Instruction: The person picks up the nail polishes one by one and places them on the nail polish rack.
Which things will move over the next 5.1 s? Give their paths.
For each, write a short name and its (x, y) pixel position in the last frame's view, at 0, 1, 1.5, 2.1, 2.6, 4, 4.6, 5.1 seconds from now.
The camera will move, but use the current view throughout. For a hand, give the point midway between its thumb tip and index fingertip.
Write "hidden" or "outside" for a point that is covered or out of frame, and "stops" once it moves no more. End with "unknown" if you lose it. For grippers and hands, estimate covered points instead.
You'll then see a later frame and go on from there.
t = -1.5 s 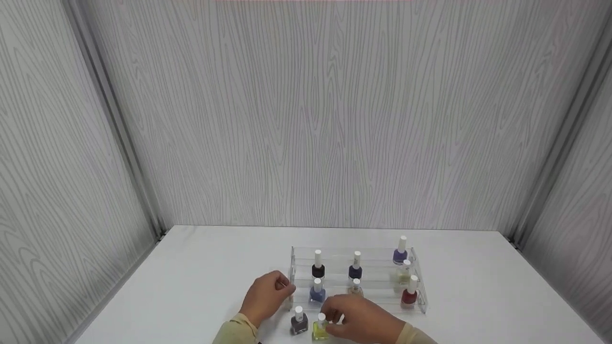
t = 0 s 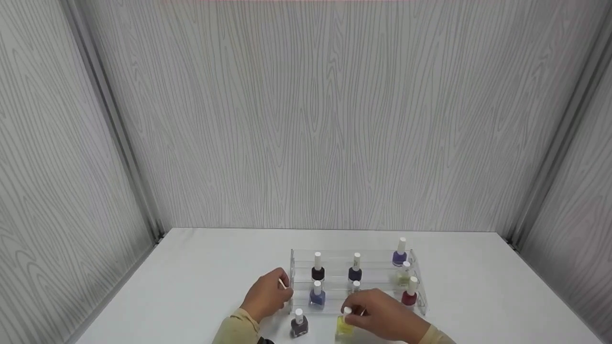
yellow nail polish bottle: (344, 324) (354, 314) (357, 310) (358, 290) (364, 247) (355, 253) stops
right hand: (338, 312) (346, 305) (350, 299) (354, 280) (362, 239) (350, 240) (348, 242) (355, 223)

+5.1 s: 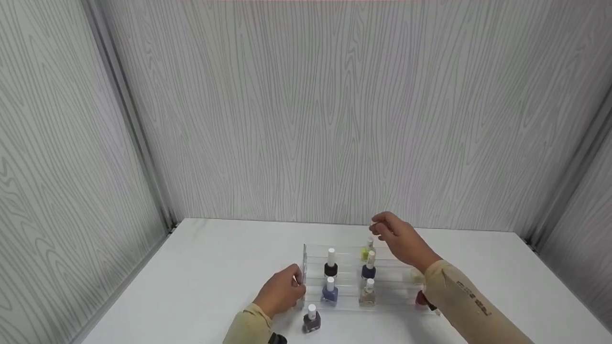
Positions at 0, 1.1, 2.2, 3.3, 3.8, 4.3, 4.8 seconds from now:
right hand: (370, 219) (369, 280) (367, 287) (307, 309) (305, 313) (308, 313) (313, 306)

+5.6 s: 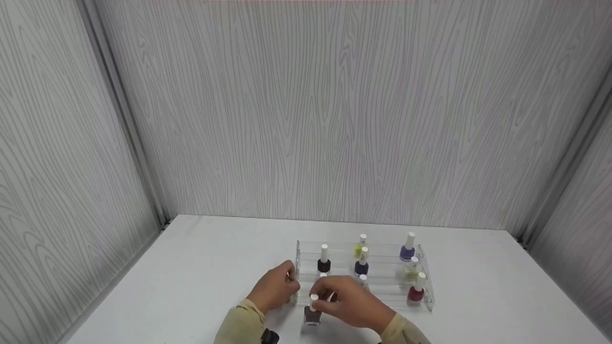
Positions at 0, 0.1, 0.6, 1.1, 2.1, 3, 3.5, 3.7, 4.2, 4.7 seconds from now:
dark grey nail polish bottle: (313, 312) (313, 311) (315, 306) (334, 281) (334, 238) (326, 247) stops
right hand: (308, 297) (308, 297) (310, 291) (329, 268) (327, 227) (321, 236) (321, 234) (328, 226) (380, 244) (403, 252)

